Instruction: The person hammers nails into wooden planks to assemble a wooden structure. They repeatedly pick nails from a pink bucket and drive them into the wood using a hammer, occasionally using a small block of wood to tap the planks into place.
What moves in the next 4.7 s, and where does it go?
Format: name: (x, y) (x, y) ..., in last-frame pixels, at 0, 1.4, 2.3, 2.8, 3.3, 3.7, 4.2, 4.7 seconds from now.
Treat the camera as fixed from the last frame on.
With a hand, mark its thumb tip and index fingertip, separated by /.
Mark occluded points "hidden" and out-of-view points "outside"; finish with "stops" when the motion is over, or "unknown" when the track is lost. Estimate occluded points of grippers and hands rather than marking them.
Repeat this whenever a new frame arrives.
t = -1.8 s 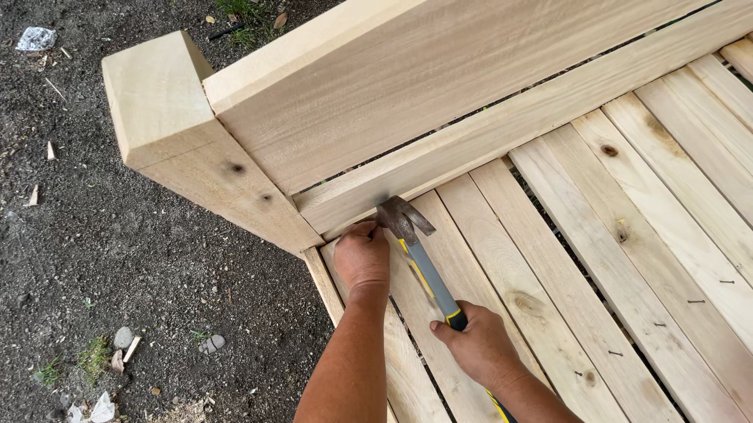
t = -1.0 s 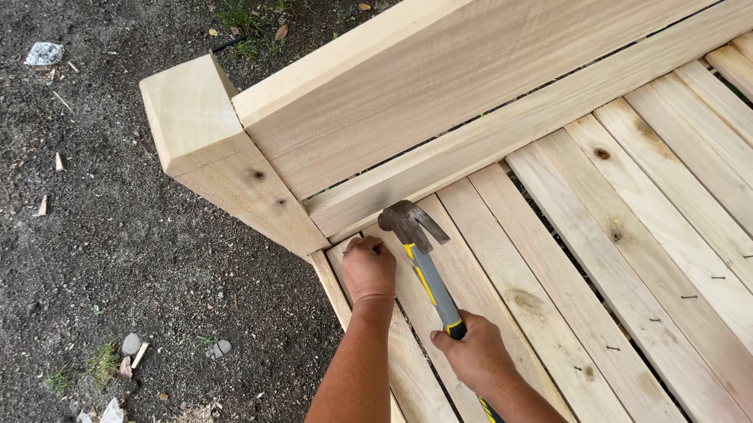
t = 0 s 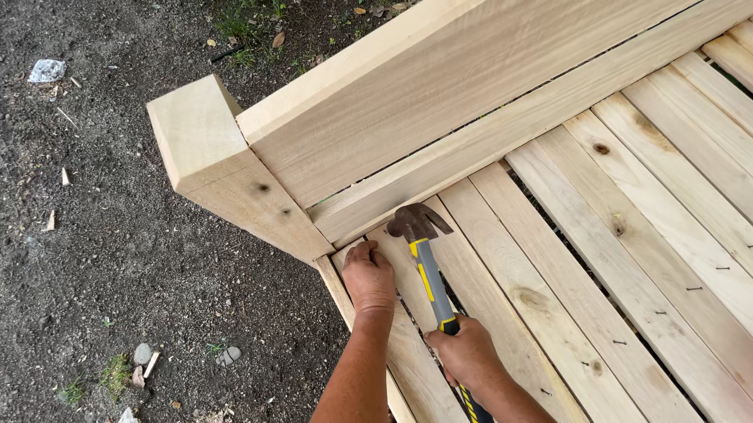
claw hammer with grey and yellow handle: (437, 294) (616, 352) outside outside (715, 378) (711, 361) (644, 336) (515, 294)
small metal nail: hidden hidden hidden hidden (666, 327) (671, 330) (529, 260) (414, 234)
left hand: (371, 251)/(373, 245) (582, 287)/(593, 283) (718, 405)/(704, 401) (666, 357)/(656, 359) (660, 318)/(660, 317) (671, 320)/(678, 321) (525, 245)/(525, 244) (407, 220)/(409, 231)
right hand: (429, 336)/(438, 347) (579, 381)/(585, 392) outside outside (672, 393)/(667, 403) (661, 367)/(670, 389) (603, 352)/(609, 367) (501, 332)/(510, 344)

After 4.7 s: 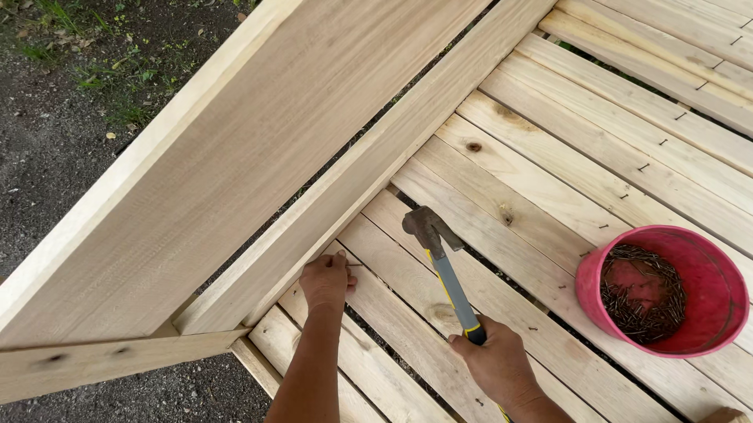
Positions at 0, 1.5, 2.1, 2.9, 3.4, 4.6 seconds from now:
claw hammer with grey and yellow handle: (456, 296) (420, 309) (420, 304) (407, 301) (410, 304) (443, 306)
small metal nail: (353, 266) (335, 267) (343, 262) (340, 265) (339, 268) hidden
left hand: (342, 254)/(348, 264) (340, 259)/(339, 254) (341, 252)/(342, 250) (341, 254)/(344, 248) (340, 261)/(344, 259) (374, 262)/(369, 251)
right hand: (452, 338)/(466, 345) (425, 353)/(436, 356) (424, 349)/(434, 350) (412, 345)/(424, 351) (407, 349)/(416, 354) (443, 359)/(455, 362)

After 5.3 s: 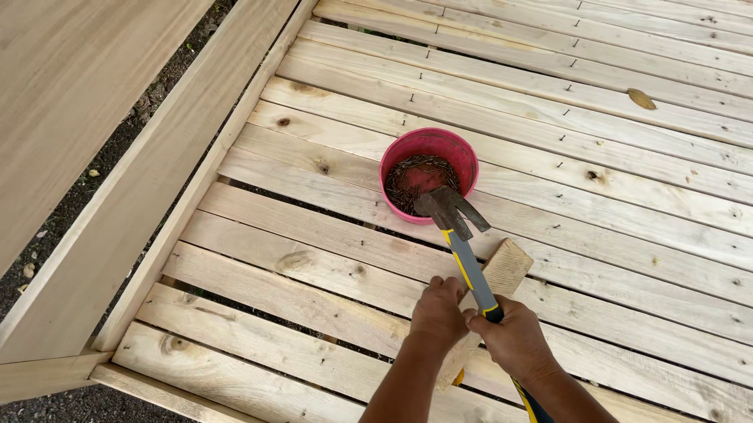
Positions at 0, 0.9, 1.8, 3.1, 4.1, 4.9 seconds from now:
claw hammer with grey and yellow handle: (475, 280) (424, 300) (342, 316) (300, 317) (294, 348) (283, 368)
small wooden block: (480, 301) (328, 254) (149, 264) (186, 285) (178, 302) (162, 319)
left hand: (470, 315)/(457, 299) (354, 291)/(322, 252) (224, 279)/(182, 248) (247, 295)/(213, 263) (233, 312)/(227, 266) (217, 298)/(216, 249)
right hand: (470, 318)/(475, 322) (406, 334)/(417, 347) (329, 362)/(342, 363) (283, 363)/(312, 351) (275, 401)/(295, 396) outside

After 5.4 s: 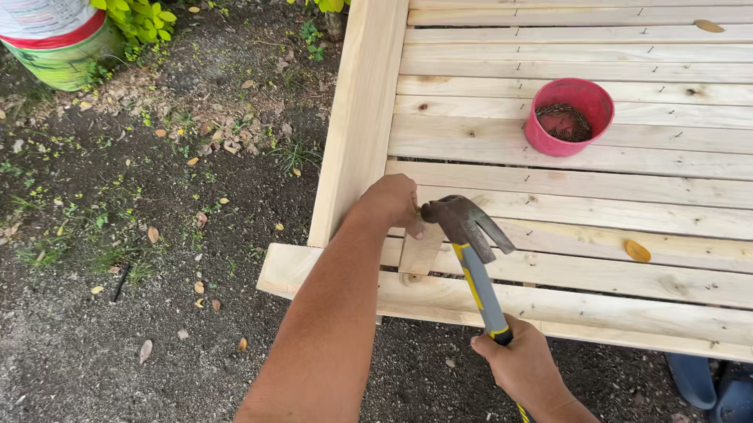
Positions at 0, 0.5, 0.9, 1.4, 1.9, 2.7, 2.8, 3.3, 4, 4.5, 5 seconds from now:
claw hammer with grey and yellow handle: (486, 297) (495, 304) (478, 336) (433, 350) (434, 354) (436, 361) (437, 364) (430, 356) (430, 349) (429, 355) (434, 340)
small wooden block: (420, 244) (427, 247) (431, 243) (444, 241) (438, 241) stops
left hand: (413, 241)/(408, 214) (411, 251)/(413, 225) (427, 222)/(444, 210) (437, 229)/(440, 214) (435, 229)/(431, 205) (431, 226)/(430, 209) (432, 226)/(432, 206) (433, 228)/(430, 204) (418, 228)/(422, 199) (420, 216)/(427, 202) (415, 213)/(429, 197)
right hand: (476, 338)/(486, 346) (475, 338)/(489, 353) (453, 369)/(461, 377) (419, 378)/(426, 382) (421, 377)/(429, 381) (422, 375)/(435, 377) (420, 374)/(434, 375) (416, 368)/(427, 372) (416, 372)/(423, 377) (417, 367)/(425, 369) (430, 368)/(440, 358)

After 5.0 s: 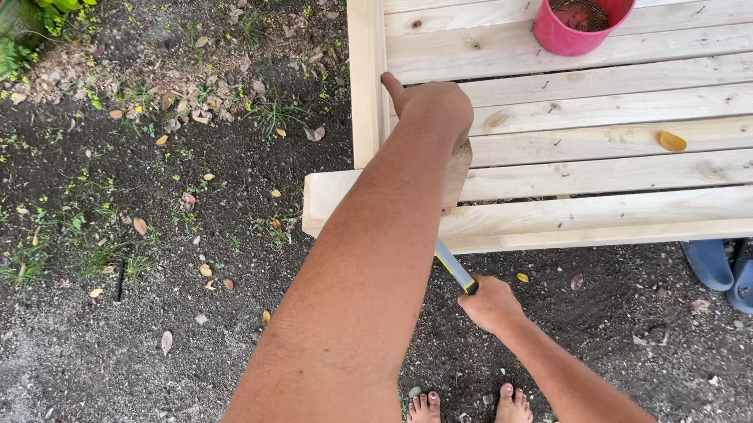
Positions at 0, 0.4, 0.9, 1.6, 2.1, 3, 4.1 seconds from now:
claw hammer with grey and yellow handle: (461, 276) (464, 279) (463, 282) (461, 279) (465, 273) (505, 281) (532, 230)
small wooden block: (456, 174) (458, 172) (455, 172) (452, 173) (456, 173) (442, 186) (430, 198)
left hand: (433, 142)/(442, 124) (441, 137)/(445, 120) (434, 137)/(441, 124) (428, 141)/(437, 128) (433, 140)/(441, 124) (425, 170)/(426, 162) (487, 177)/(478, 177)
right hand: (463, 302)/(469, 292) (464, 304)/(471, 290) (470, 301)/(474, 289) (467, 301)/(469, 289) (465, 295)/(470, 283) (503, 310)/(509, 312) (535, 258)/(549, 265)

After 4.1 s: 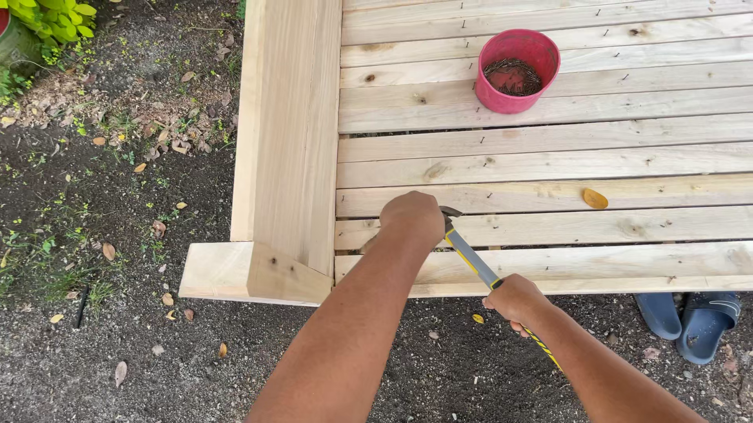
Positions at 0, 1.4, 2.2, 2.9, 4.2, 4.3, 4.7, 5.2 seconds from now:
claw hammer with grey and yellow handle: (485, 273) (474, 278) (498, 284) (540, 304) (545, 282) (527, 296) (533, 299) (533, 289)
small wooden block: (376, 241) (418, 214) (411, 176) (418, 177) (428, 177) (433, 178) (424, 176) (430, 133)
left hand: (430, 224)/(424, 222) (436, 214)/(420, 189) (433, 173)/(404, 154) (439, 178)/(413, 157) (452, 180)/(424, 154) (456, 182)/(429, 154) (450, 179)/(421, 153) (455, 131)/(425, 97)
right hand: (486, 301)/(500, 308) (457, 293)/(476, 304) (480, 300)/(494, 316) (519, 320)/(526, 336) (517, 293)/(525, 309) (510, 309)/(521, 310) (513, 312)/(522, 317) (524, 313)/(532, 325)

